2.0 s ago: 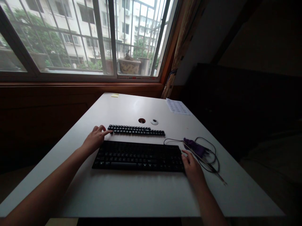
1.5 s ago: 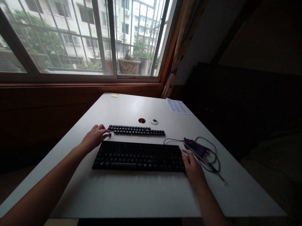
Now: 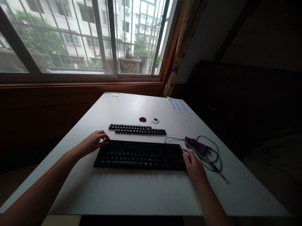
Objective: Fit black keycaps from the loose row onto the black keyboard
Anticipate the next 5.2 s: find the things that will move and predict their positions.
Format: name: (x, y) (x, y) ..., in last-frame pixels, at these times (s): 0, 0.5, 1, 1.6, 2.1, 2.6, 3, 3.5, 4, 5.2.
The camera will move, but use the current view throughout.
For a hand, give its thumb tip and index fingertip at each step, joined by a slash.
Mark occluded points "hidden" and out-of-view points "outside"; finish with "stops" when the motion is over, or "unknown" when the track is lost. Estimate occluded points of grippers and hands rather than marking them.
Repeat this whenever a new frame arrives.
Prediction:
black keycap: (108, 141) (108, 140) (109, 143) (110, 142) (109, 144) (109, 149) (108, 148) (108, 148) (109, 149) hidden
left hand: (108, 142)/(109, 141) (108, 141)/(109, 140) (110, 143)/(109, 142) (110, 144)/(111, 139) (108, 146)/(110, 144) (107, 149)/(109, 150) (106, 148)/(108, 148) (107, 148)/(107, 148) (107, 149)/(108, 149) (110, 156)/(112, 149)

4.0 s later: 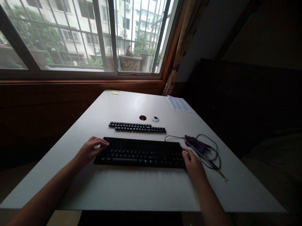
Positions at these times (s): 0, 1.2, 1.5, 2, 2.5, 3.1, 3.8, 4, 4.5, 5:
black keycap: (116, 128) (116, 128) (116, 128) (116, 128) (116, 128) (116, 128) (116, 128) (116, 128) (116, 130) (113, 133)
left hand: (107, 146)/(108, 147) (110, 153)/(112, 147) (109, 153)/(111, 147) (108, 154)/(111, 148) (107, 155)/(111, 147) (109, 155)/(111, 146) (108, 136)/(111, 132) (112, 132)/(115, 128) (113, 132)/(115, 128) (110, 132)/(112, 131)

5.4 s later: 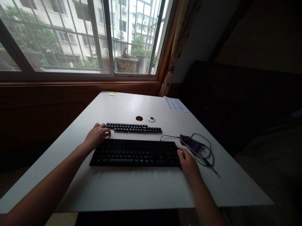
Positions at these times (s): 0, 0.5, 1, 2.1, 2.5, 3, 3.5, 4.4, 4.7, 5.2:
black keycap: (108, 134) (107, 142) (108, 148) hidden hidden hidden hidden hidden hidden hidden
left hand: (109, 134)/(110, 134) (107, 142)/(107, 142) (109, 148)/(109, 147) (101, 139)/(100, 141) (100, 139)/(100, 141) (103, 138)/(101, 141) (103, 138)/(101, 141) (104, 135)/(103, 138) stops
right hand: (179, 151)/(176, 148) (179, 151)/(176, 148) (179, 151)/(176, 148) (117, 165)/(115, 149) (107, 166)/(107, 147) (107, 166)/(107, 148) (107, 166)/(107, 148) (108, 161)/(109, 143) (108, 160)/(109, 144) (108, 157)/(110, 141)

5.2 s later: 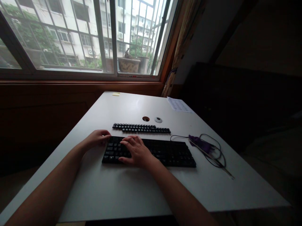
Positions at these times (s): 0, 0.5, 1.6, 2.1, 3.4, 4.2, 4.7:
black keycap: (124, 130) (124, 130) (122, 132) (122, 133) (122, 134) (123, 134) (123, 137)
right hand: (119, 159)/(120, 142) (128, 133)/(124, 128) (124, 137)/(120, 133) (124, 138)/(120, 135) (124, 138)/(120, 136) (124, 137)/(121, 135) (125, 138)/(121, 138)

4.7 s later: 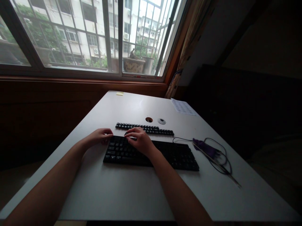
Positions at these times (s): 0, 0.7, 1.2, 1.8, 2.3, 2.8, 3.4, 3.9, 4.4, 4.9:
black keycap: (126, 137) (125, 146) stops
right hand: (127, 138)/(124, 138) (126, 149)/(122, 150) (127, 148)/(123, 147) (127, 148)/(122, 146) (127, 148)/(123, 145) (127, 148)/(122, 147) (127, 148)/(121, 146) (126, 147)/(124, 145) (126, 146)/(124, 144) (124, 147)/(122, 147)

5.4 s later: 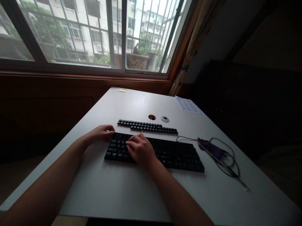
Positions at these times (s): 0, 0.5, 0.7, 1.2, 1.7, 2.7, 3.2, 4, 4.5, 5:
right hand: (126, 145)/(124, 145) (126, 147)/(125, 145) (126, 148)/(125, 145) (126, 146)/(126, 145) (127, 146)/(125, 146) (127, 145)/(124, 145) (128, 146)/(125, 146) (127, 147)/(124, 147) (131, 145)/(124, 139) (130, 146)/(124, 143)

